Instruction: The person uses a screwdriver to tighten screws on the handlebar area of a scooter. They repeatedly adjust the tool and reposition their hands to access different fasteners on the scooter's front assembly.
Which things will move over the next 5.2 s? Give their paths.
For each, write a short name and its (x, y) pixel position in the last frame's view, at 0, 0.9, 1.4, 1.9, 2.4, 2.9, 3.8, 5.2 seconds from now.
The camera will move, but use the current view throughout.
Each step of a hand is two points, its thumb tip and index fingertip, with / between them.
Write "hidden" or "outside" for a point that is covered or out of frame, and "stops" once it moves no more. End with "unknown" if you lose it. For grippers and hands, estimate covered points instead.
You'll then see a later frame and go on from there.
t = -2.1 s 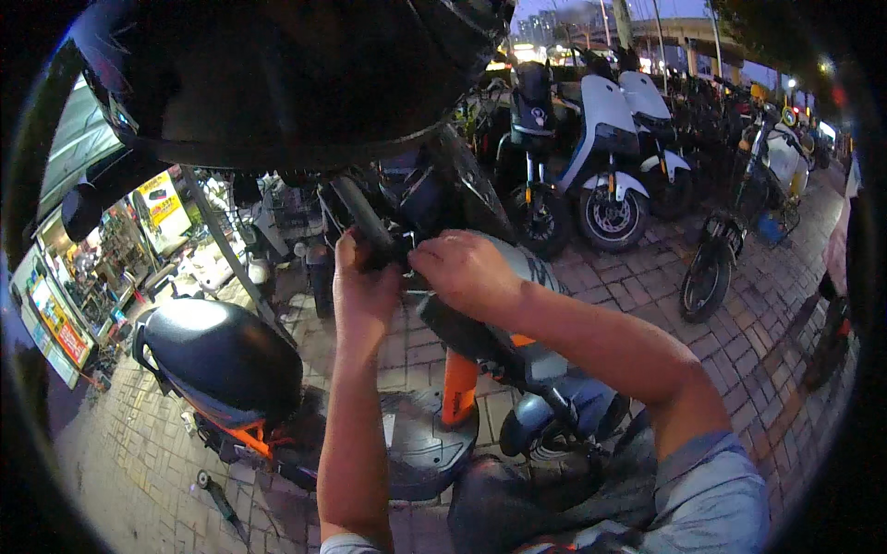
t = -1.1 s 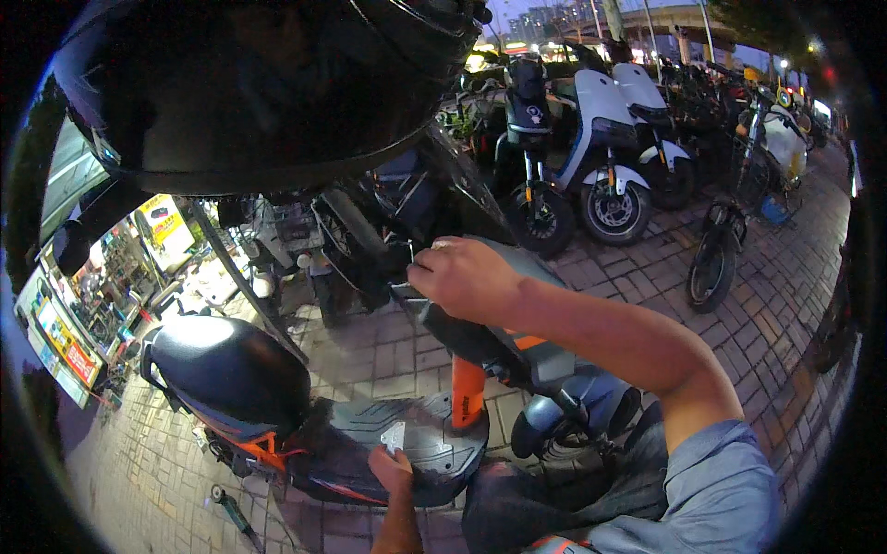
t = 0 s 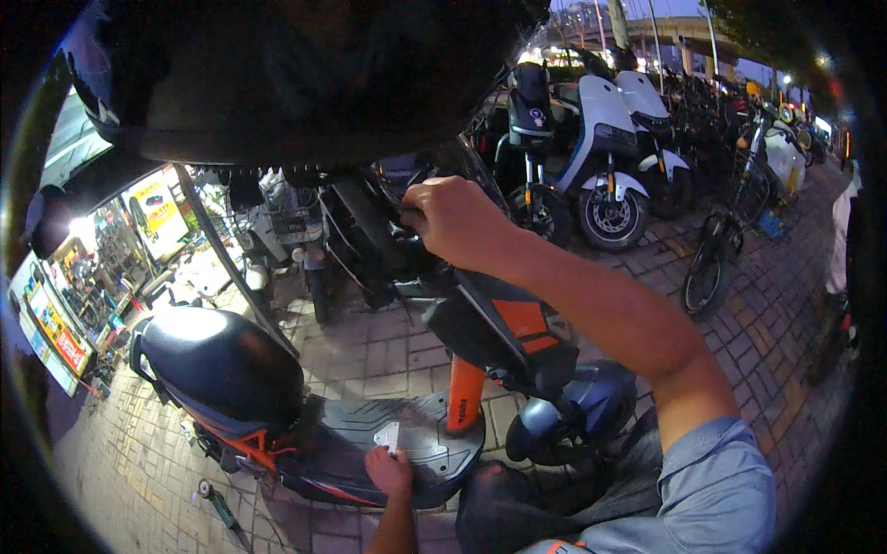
small metal hex key: (403, 219) (415, 248) hidden hidden hidden (420, 258) (427, 259) (424, 237)
left hand: (398, 452)/(386, 451) (397, 452)/(384, 450) (394, 455)/(381, 453) (440, 425)/(427, 422) (395, 457)/(385, 456) (399, 457)/(389, 456) stops
right hand: (412, 218)/(411, 210) (437, 278)/(420, 265) (402, 258)/(395, 245) (366, 234)/(369, 223) (418, 269)/(408, 249) (440, 297)/(425, 280) (448, 288)/(434, 274) (432, 241)/(429, 229)

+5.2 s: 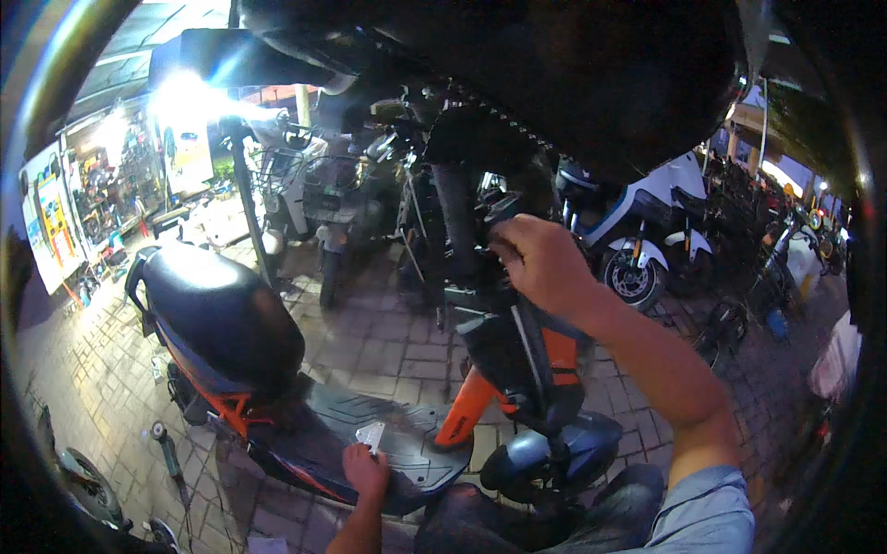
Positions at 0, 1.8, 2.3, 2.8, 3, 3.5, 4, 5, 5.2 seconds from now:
small metal hex key: (491, 245) (485, 256) (488, 258) (504, 262) (510, 252) (506, 256) (502, 260) (500, 230) (499, 236)
right hand: (497, 251)/(497, 239) (504, 276)/(496, 261) (506, 284)/(493, 265) (518, 277)/(510, 265) (525, 260)/(517, 247) (529, 282)/(523, 271) (512, 280)/(509, 260) (505, 232)/(503, 218) (505, 235)/(507, 225)

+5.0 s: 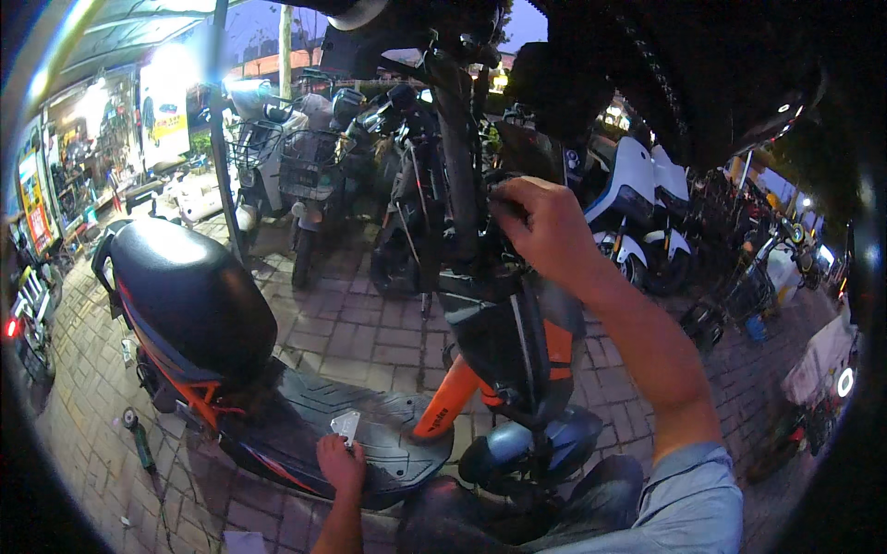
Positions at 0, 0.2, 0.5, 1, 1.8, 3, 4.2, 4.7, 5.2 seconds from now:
small metal hex key: (492, 211) (491, 217) (486, 239) hidden hidden (481, 250) stops
right hand: (498, 213)/(496, 198) (497, 217)/(500, 206) (494, 254)/(494, 238) (524, 267)/(518, 252) (506, 224)/(507, 209) (494, 284)/(486, 266) (498, 280)/(491, 256) (501, 283)/(490, 261) (499, 285)/(489, 266)

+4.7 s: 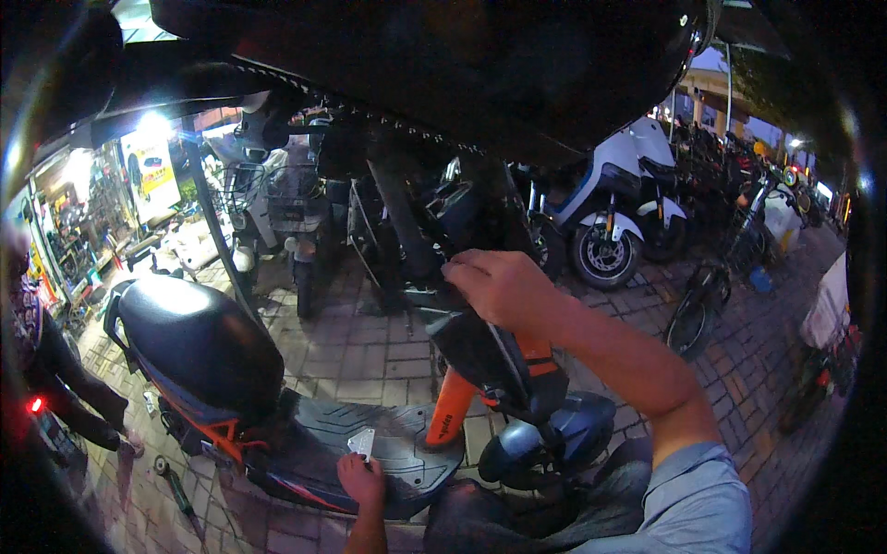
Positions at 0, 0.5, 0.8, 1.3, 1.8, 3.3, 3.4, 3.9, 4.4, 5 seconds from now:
small metal hex key: (443, 259) (442, 258) (440, 258) (440, 234) (441, 244) (439, 251) (439, 247) (443, 255) (439, 248) (440, 258)
right hand: (463, 286)/(448, 266) (461, 288)/(448, 272) (452, 287)/(446, 269) (445, 225)/(448, 217) (451, 246)/(449, 236) (460, 273)/(446, 259) (457, 266)/(446, 252) (462, 279)/(450, 264) (459, 274)/(449, 259) (460, 288)/(446, 275)

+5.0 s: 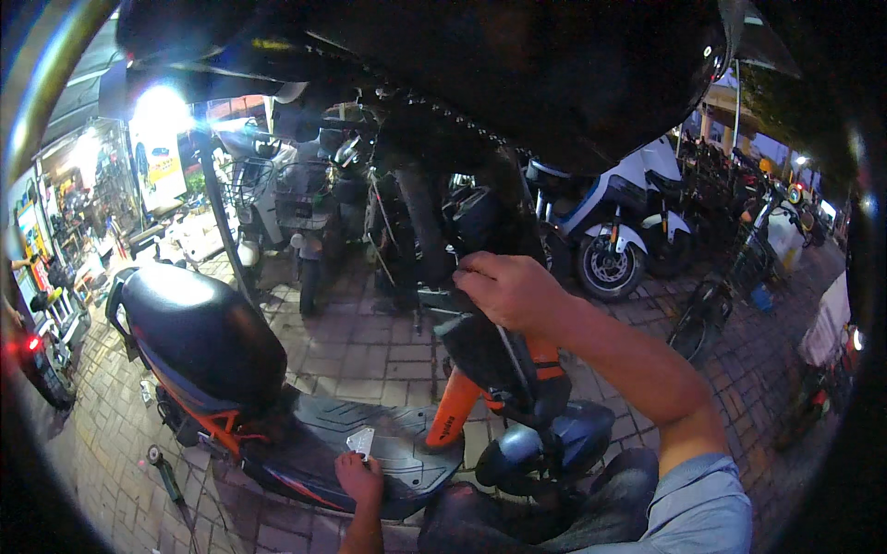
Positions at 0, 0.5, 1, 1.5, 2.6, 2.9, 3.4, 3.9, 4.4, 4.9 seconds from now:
right hand: (473, 290)/(460, 276) (468, 287)/(463, 270) (466, 286)/(470, 273) (465, 267)/(466, 254) (470, 277)/(471, 266) (471, 285)/(464, 273) (494, 256)/(497, 245) (506, 206)/(513, 185) (472, 246)/(475, 233) (465, 281)/(467, 271)

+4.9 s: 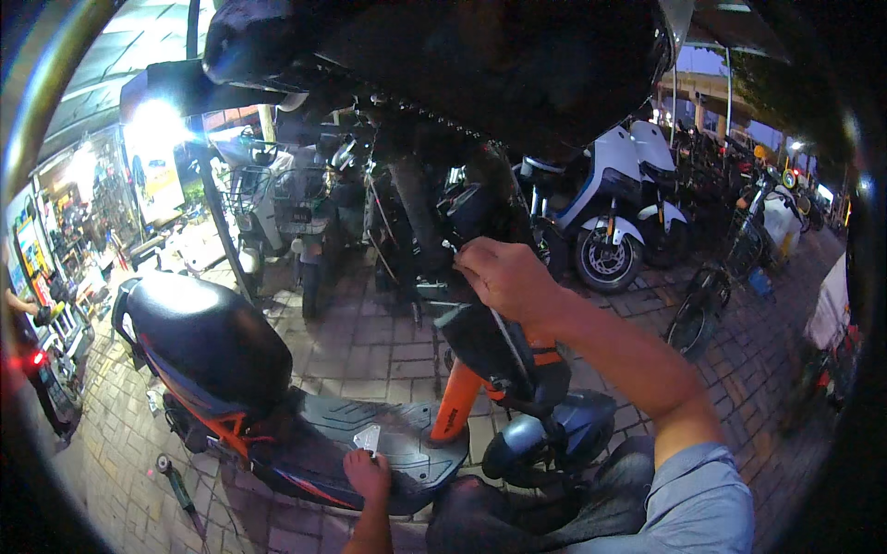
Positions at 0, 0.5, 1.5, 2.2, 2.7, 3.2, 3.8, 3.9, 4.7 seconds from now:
small metal hex key: (452, 249) (456, 244) (465, 234) (459, 275) hidden hidden (462, 285) (464, 283) (474, 240)
left hand: (378, 457)/(370, 456) (390, 456)/(380, 457) (381, 458)/(372, 458) (374, 459)/(368, 459) (375, 458)/(366, 458) (405, 369)/(402, 374) (441, 309)/(442, 283) (436, 304)/(446, 276) (444, 313)/(449, 277)
right hand: (463, 276)/(464, 266) (485, 262)/(484, 253) (471, 239)/(480, 226) (473, 307)/(472, 296) (461, 263)/(467, 250) (459, 262)/(460, 250) (481, 287)/(466, 286) (479, 286)/(468, 284) (482, 246)/(481, 230)

